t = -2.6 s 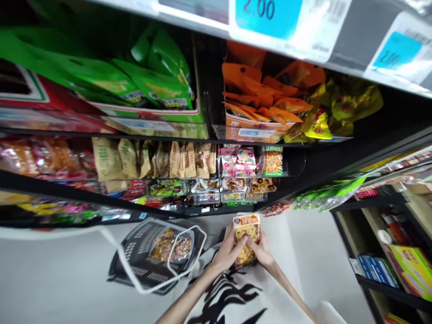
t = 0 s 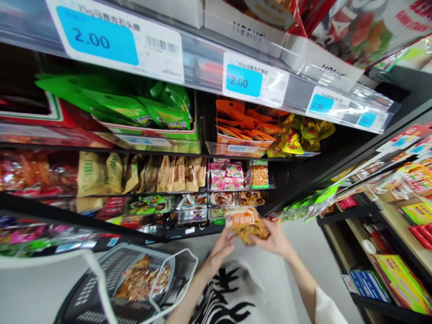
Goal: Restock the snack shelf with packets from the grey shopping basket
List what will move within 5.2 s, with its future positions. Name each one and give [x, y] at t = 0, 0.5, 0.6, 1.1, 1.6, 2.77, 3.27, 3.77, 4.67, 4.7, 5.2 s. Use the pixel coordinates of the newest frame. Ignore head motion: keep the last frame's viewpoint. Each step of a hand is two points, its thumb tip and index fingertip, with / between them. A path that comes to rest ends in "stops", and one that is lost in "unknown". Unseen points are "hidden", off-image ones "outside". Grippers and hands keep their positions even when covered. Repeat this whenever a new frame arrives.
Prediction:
stack of orange-and-white snack packets: [247, 226] [276, 170] [274, 168] [274, 166] [276, 167] [275, 167] hidden hidden hidden hidden hidden
grey shopping basket: [125, 288] [125, 288] [125, 288] [125, 288] [125, 288] [125, 288] [125, 288] [125, 288] [106, 289] [109, 287] [132, 271]
left hand: [230, 246]/[236, 225] [241, 258]/[248, 246] [241, 258]/[247, 247] [237, 259]/[243, 249] [238, 260]/[243, 250] [241, 253]/[245, 244] [230, 259]/[236, 247] [179, 287]/[187, 274] outside outside outside
right hand: [252, 236]/[252, 228] [279, 180]/[283, 176] [276, 176]/[280, 173] [271, 175]/[278, 167] [273, 174]/[274, 163] [274, 180]/[271, 173] unknown

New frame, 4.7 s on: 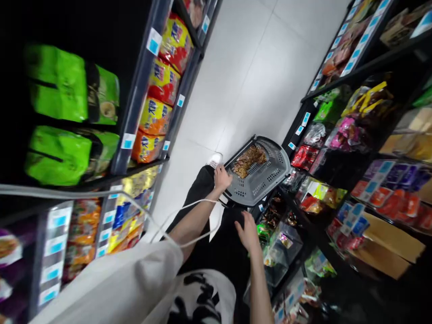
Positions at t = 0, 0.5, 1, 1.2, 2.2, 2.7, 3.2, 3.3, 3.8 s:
stack of orange-and-white snack packets: hidden hidden hidden hidden hidden [242, 160] [241, 162] [241, 164] [258, 182]
left hand: [231, 175]/[223, 164] [224, 172]/[219, 165] [224, 171]/[219, 165] [223, 172]/[218, 165] [223, 172]/[217, 167] [222, 172]/[216, 167] [222, 173]/[216, 167] [223, 173]/[216, 167] [235, 180]/[230, 173]
right hand: [237, 221]/[239, 211] [248, 174]/[251, 169] [238, 172]/[238, 171] [241, 169]/[242, 168] [253, 159]/[251, 155] [247, 161]/[245, 160] [245, 165]/[243, 163] [242, 173]/[239, 171] [255, 190]/[256, 189]

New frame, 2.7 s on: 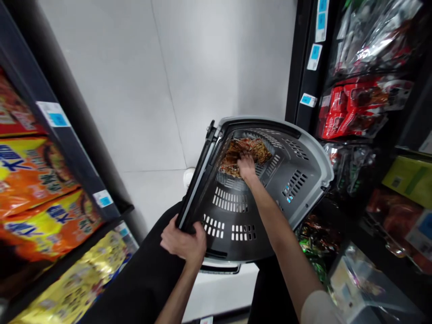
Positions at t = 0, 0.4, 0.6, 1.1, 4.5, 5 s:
stack of orange-and-white snack packets: [232, 164] [231, 168] [232, 173] [274, 237] hidden hidden
grey shopping basket: [253, 189] [253, 188] [253, 188] [253, 207] [247, 179] [247, 179]
left hand: [193, 221]/[175, 216] [193, 221]/[175, 216] [194, 222]/[176, 214] [211, 254]/[198, 233] unknown
right hand: [240, 163]/[237, 162] [240, 170]/[237, 167] [240, 188]/[235, 185] [274, 270]/[275, 253] unknown

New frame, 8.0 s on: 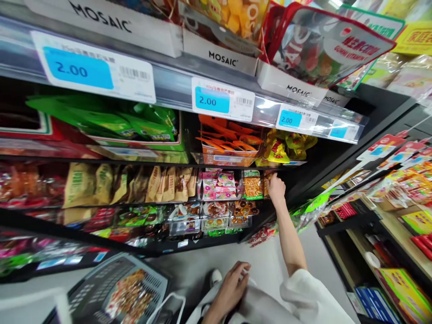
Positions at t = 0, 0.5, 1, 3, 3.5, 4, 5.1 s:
grey shopping basket: [115, 295] [115, 295] [115, 295] [115, 295] [115, 295] [109, 300] [129, 284]
left hand: [247, 275]/[252, 271] [241, 271]/[246, 267] [242, 269]/[246, 266] [159, 295]/[165, 281] outside/[76, 323] outside outside

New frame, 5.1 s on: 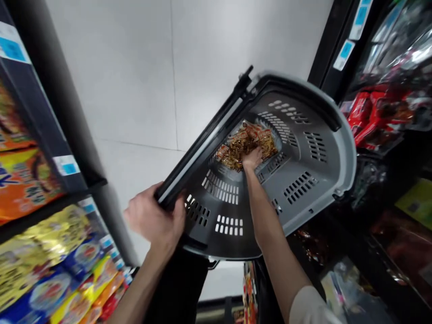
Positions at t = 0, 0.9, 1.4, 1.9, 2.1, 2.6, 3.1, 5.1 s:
stack of orange-and-white snack packets: hidden hidden [232, 160] [224, 164] [220, 164] [223, 177] hidden hidden
grey shopping basket: [260, 167] [259, 171] [261, 173] [260, 166] [261, 166] [260, 163] [263, 237] [263, 237]

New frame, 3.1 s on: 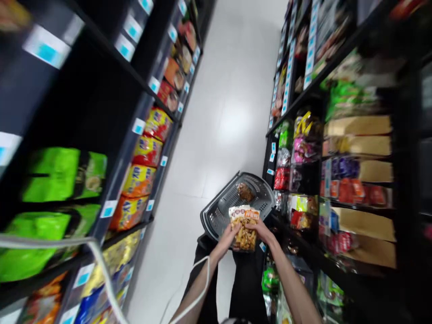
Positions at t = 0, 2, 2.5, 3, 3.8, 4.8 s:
stack of orange-and-white snack packets: [244, 227] outside outside outside outside outside
left hand: [240, 222]/[240, 219] outside unknown
right hand: [246, 224]/[244, 217] outside outside unknown

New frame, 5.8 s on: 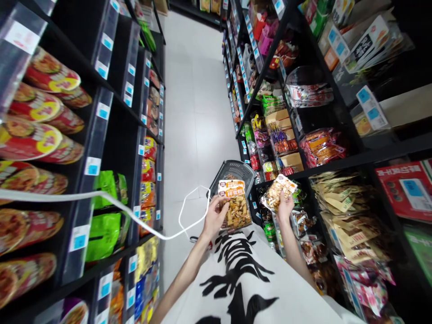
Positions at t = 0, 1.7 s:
stack of orange-and-white snack packets: [235, 203] outside
left hand: [228, 203]/[230, 200] outside
right hand: [280, 191]/[281, 189] outside/[305, 318]

